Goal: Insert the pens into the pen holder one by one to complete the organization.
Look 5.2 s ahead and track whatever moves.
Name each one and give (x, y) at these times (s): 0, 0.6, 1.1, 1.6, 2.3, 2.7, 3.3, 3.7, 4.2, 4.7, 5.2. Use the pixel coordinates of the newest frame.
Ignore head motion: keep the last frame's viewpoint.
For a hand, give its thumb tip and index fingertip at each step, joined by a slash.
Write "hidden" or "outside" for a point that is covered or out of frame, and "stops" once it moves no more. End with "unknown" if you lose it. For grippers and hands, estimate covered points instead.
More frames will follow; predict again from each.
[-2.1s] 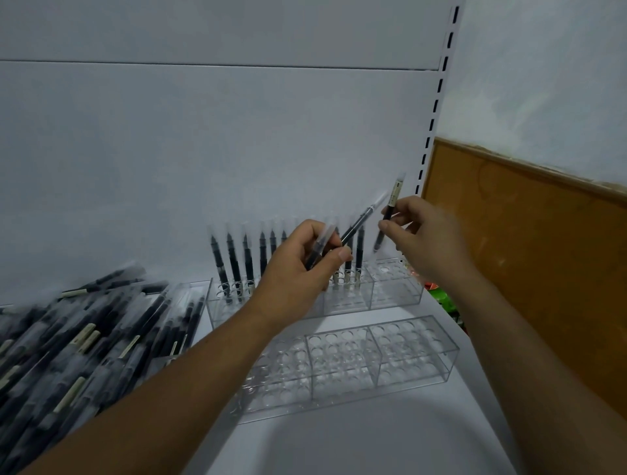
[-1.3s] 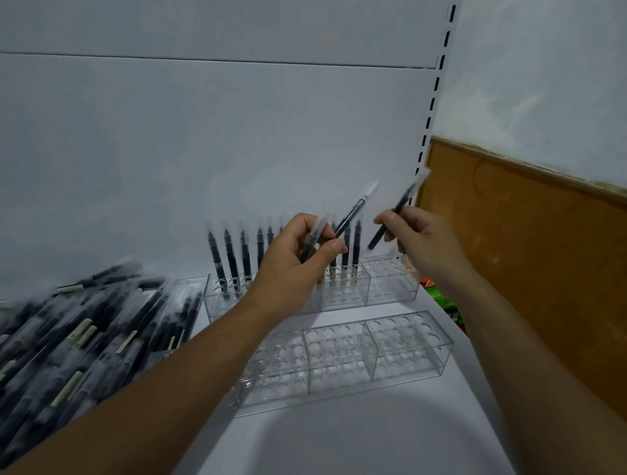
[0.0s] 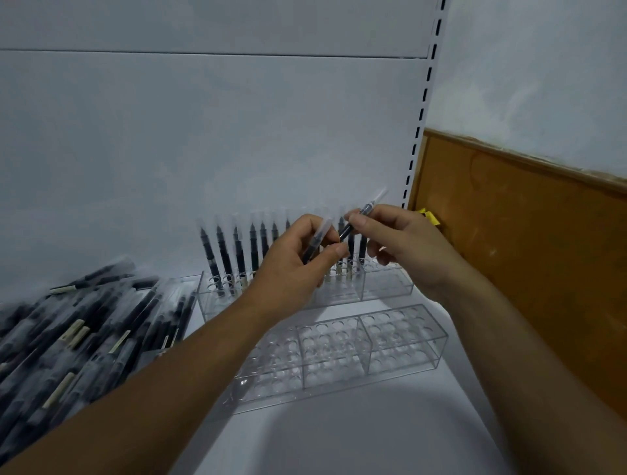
black pen with clear cap: (358, 218) (389, 213) (374, 241) (372, 236) stops
black pen with clear cap: (312, 247) (310, 244) (313, 244) (327, 249) (397, 198) (388, 235) (384, 242) (383, 235) stops
left hand: (343, 245)/(337, 243) (336, 231)/(340, 242) (335, 235)/(344, 245) (349, 247)/(347, 260) (353, 261)/(356, 249) (345, 276)/(356, 255) (325, 261)/(335, 252) (85, 310)/(94, 296) (106, 344)/(112, 332) (158, 341)/(139, 336) (161, 320)/(138, 331)
right hand: (353, 217)/(346, 222) (386, 203)/(390, 208) (362, 233)/(374, 238) (339, 233)/(333, 220) (400, 186)/(391, 191) (379, 226)/(384, 235) (362, 238)/(368, 243) (128, 308)/(151, 302) (163, 342)/(183, 334) (184, 333)/(179, 347) (167, 343)/(168, 347)

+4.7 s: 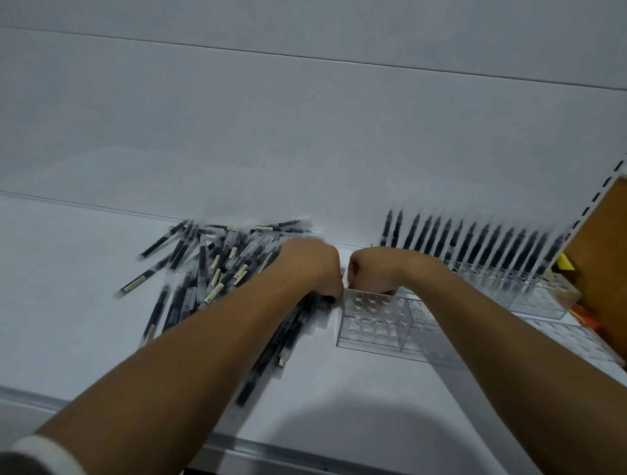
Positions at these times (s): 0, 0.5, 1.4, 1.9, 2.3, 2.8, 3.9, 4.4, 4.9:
black pen with clear cap: hidden (354, 276) (377, 212) (562, 200) (621, 218) (570, 253) stops
black pen with clear cap: hidden hidden (368, 163) (534, 183) (527, 225) (530, 226) (466, 198) (407, 212) (405, 210)
black pen with clear cap: hidden hidden (355, 166) (512, 185) (511, 223) (513, 225) (436, 194) (366, 188) (357, 193)
left hand: (335, 284)/(323, 276) (337, 270)/(321, 273) (355, 171)/(361, 181) (509, 196)/(513, 206) (503, 233)/(508, 241) (508, 233)/(512, 242) (432, 200)/(440, 207) (365, 194)/(371, 191) (357, 200)/(363, 197)
right hand: (355, 285)/(356, 294) (346, 287)/(342, 291) (392, 240)/(386, 224) (544, 236)/(546, 225) (589, 234)/(579, 234) (553, 261)/(551, 264) (463, 189)/(449, 202) (403, 204)/(402, 211) (400, 202)/(400, 213)

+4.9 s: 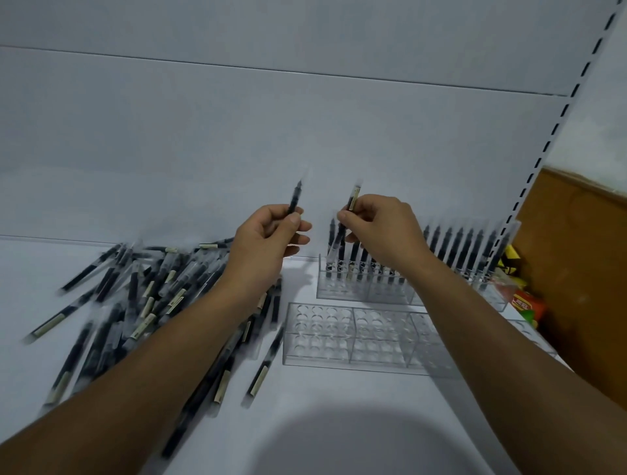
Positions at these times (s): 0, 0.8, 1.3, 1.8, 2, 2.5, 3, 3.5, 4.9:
black pen with clear cap: (345, 218) (334, 238) (338, 236) (334, 250) stops
black pen with clear cap: (293, 205) (294, 205) (288, 213) (317, 238) (330, 236) (360, 230) (346, 245) stops
black pen with clear cap: (266, 362) (266, 362) (266, 362) (266, 362) (266, 362) (266, 362) (266, 362) (267, 361) (278, 345)
left hand: (294, 212)/(299, 208) (317, 214)/(319, 212) (297, 212)/(309, 216) (323, 236)/(333, 245) (339, 238)/(344, 247) (341, 269)/(326, 250) (331, 266)/(316, 246) (257, 287)/(258, 280) (210, 351)/(199, 371)
right hand: (340, 210)/(342, 221) (341, 249)/(335, 243) (334, 233)/(337, 234) (327, 232)/(328, 237) (338, 225)/(337, 231) (364, 211)/(370, 216) (343, 243)/(358, 252) (226, 398)/(241, 388) (283, 389)/(279, 375)

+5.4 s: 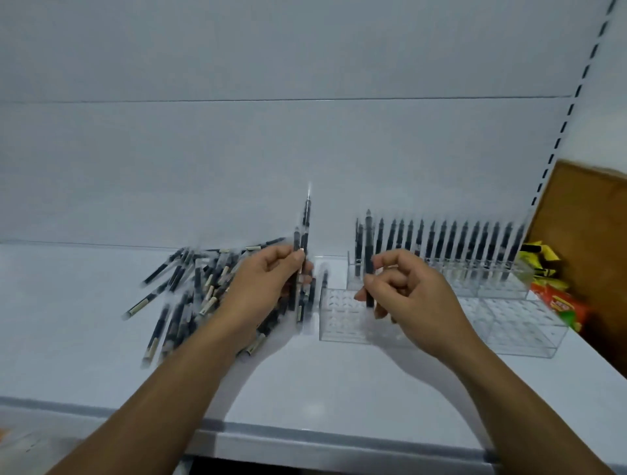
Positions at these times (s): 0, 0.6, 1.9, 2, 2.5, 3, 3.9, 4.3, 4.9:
black pen with clear cap: (369, 257) (393, 222) (382, 240) stops
black pen with clear cap: (306, 225) (359, 177) (400, 203) (420, 195) (396, 238) (392, 238) (390, 245) stops
black pen with clear cap: (295, 264) (359, 214) (375, 237) (366, 231) (368, 230) (369, 229) (371, 231) (382, 243) (414, 223)
left hand: (299, 252)/(308, 258) (360, 203)/(366, 200) (381, 231)/(386, 224) (373, 225)/(375, 218) (374, 227)/(377, 219) (374, 227)/(378, 219) (376, 229)/(378, 221) (387, 238)/(390, 231) (393, 276)/(385, 252)
right hand: (367, 275)/(369, 270) (388, 223)/(392, 224) (394, 210)/(392, 215) (412, 198)/(409, 200) (387, 243)/(392, 244) (386, 240)/(392, 246) (376, 238)/(400, 253) (385, 225)/(382, 220) (420, 201)/(419, 201)

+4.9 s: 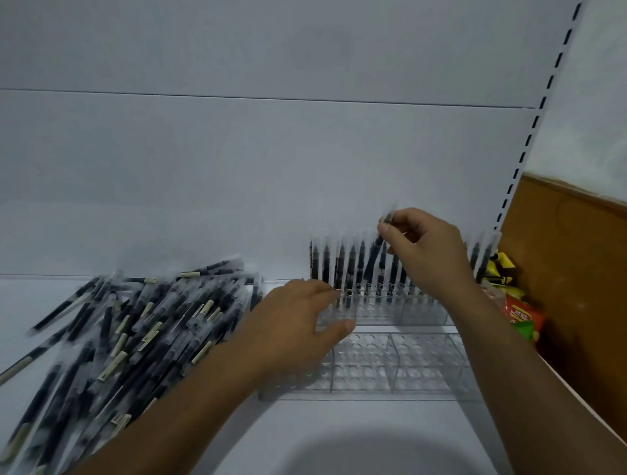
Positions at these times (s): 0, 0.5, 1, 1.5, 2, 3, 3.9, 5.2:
black pen with clear cap: (376, 248) (369, 251) (367, 265) (359, 272) hidden hidden hidden hidden
black pen with clear cap: hidden hidden hidden hidden hidden (162, 358) (323, 233) (380, 266)
black pen with clear cap: hidden hidden hidden hidden hidden hidden (210, 227) (346, 231)
black pen with clear cap: hidden hidden hidden hidden hidden (52, 399) (207, 260) (335, 260)
left hand: (353, 316)/(344, 282) (351, 318)/(340, 281) (352, 317)/(340, 283) (323, 284)/(326, 273) (78, 378)/(61, 384) (73, 376)/(46, 397) (211, 248)/(221, 251) (344, 259)/(346, 252)
right hand: (383, 223)/(381, 222) (375, 224)/(375, 226) (363, 245)/(367, 247) (353, 259)/(358, 260) (132, 415)/(147, 401) (145, 385)/(161, 392) (297, 277)/(297, 275) (365, 262)/(382, 271)

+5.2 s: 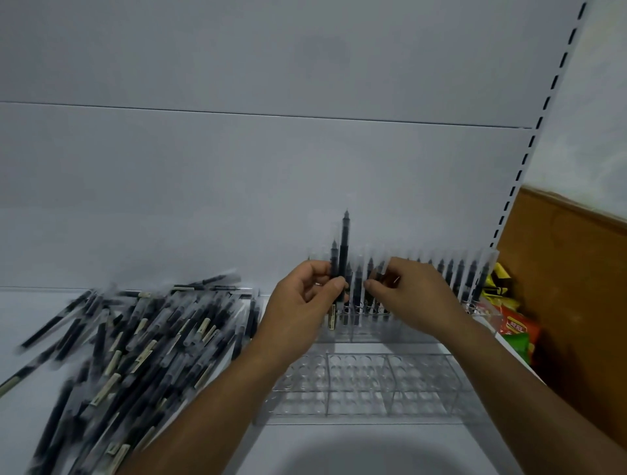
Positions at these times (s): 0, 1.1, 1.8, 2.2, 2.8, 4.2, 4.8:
black pen with clear cap: (344, 250) (348, 253) (361, 262) (420, 247) (391, 283) hidden hidden
black pen with clear cap: (333, 279) (335, 284) (343, 290) (345, 288) (351, 290) (409, 268) (395, 287)
left hand: (342, 278)/(344, 271) (344, 282)/(346, 274) (352, 290)/(355, 282) (350, 292)/(352, 283) (355, 296)/(358, 289) (366, 339)/(352, 301) (367, 340)/(352, 302)
right hand: (363, 279)/(380, 289) (364, 283)/(381, 290) (364, 286)/(363, 283) (409, 249)/(405, 250) (377, 289)/(387, 293) (416, 245)/(422, 252) (391, 279)/(403, 282)

